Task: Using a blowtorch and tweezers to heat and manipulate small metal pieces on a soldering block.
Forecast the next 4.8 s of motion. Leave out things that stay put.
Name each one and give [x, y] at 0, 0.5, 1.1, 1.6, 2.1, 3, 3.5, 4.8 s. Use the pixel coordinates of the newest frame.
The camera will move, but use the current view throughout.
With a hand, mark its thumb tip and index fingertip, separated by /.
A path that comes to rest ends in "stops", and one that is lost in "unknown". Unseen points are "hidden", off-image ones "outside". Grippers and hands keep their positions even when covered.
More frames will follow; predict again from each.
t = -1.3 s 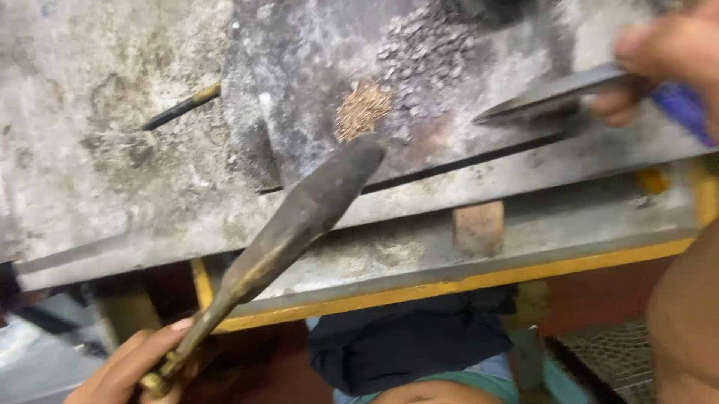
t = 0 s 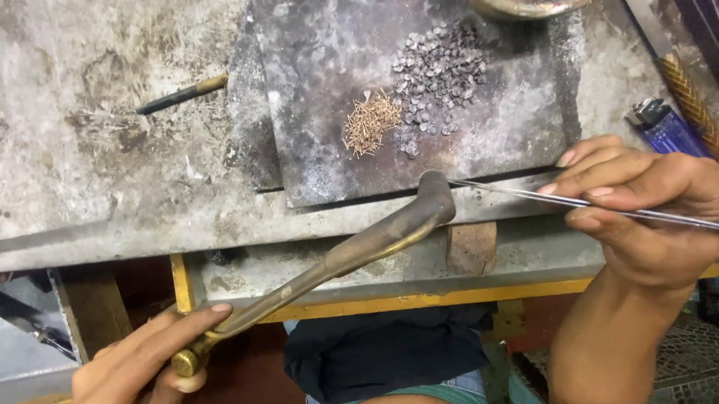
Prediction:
brass blowtorch: [331, 265] [337, 265] [329, 265] [329, 264] [326, 266] [290, 268] [260, 253] [247, 238]
long steel tweezers: [590, 204] [587, 207] [577, 208] [576, 209] [571, 210] [569, 209] [575, 211] [708, 56]
tiny metal piece: hidden hidden [436, 173] [436, 173] [436, 173] [436, 173] [436, 173] outside
left hand: [187, 349]/[226, 308] [183, 345]/[225, 309] [166, 356]/[224, 310] [169, 350]/[224, 307] [164, 357]/[224, 309] [142, 379]/[188, 311] [149, 384]/[166, 317] [142, 377]/[162, 318]
right hand: [571, 215]/[606, 204] [572, 214]/[609, 207] [563, 217]/[600, 208] [563, 215]/[599, 208] [565, 217]/[599, 208] [567, 217]/[597, 209] [562, 222]/[598, 207] [673, 23]/outside

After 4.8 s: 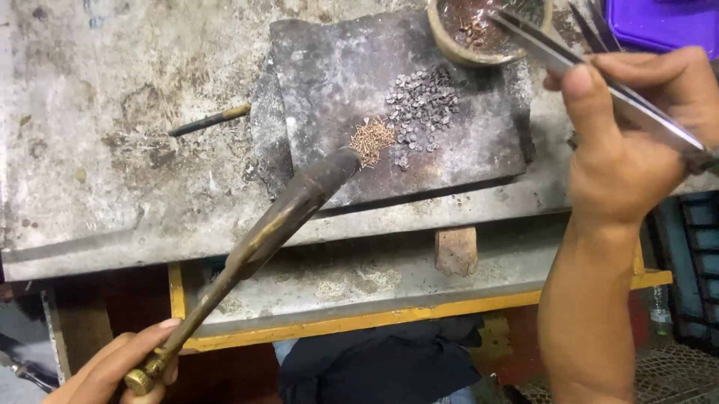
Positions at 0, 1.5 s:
brass blowtorch: [258, 245] [269, 257]
long steel tweezers: [607, 88] [549, 203]
right hand: [581, 66]/[614, 78] [525, 197]/[547, 196]

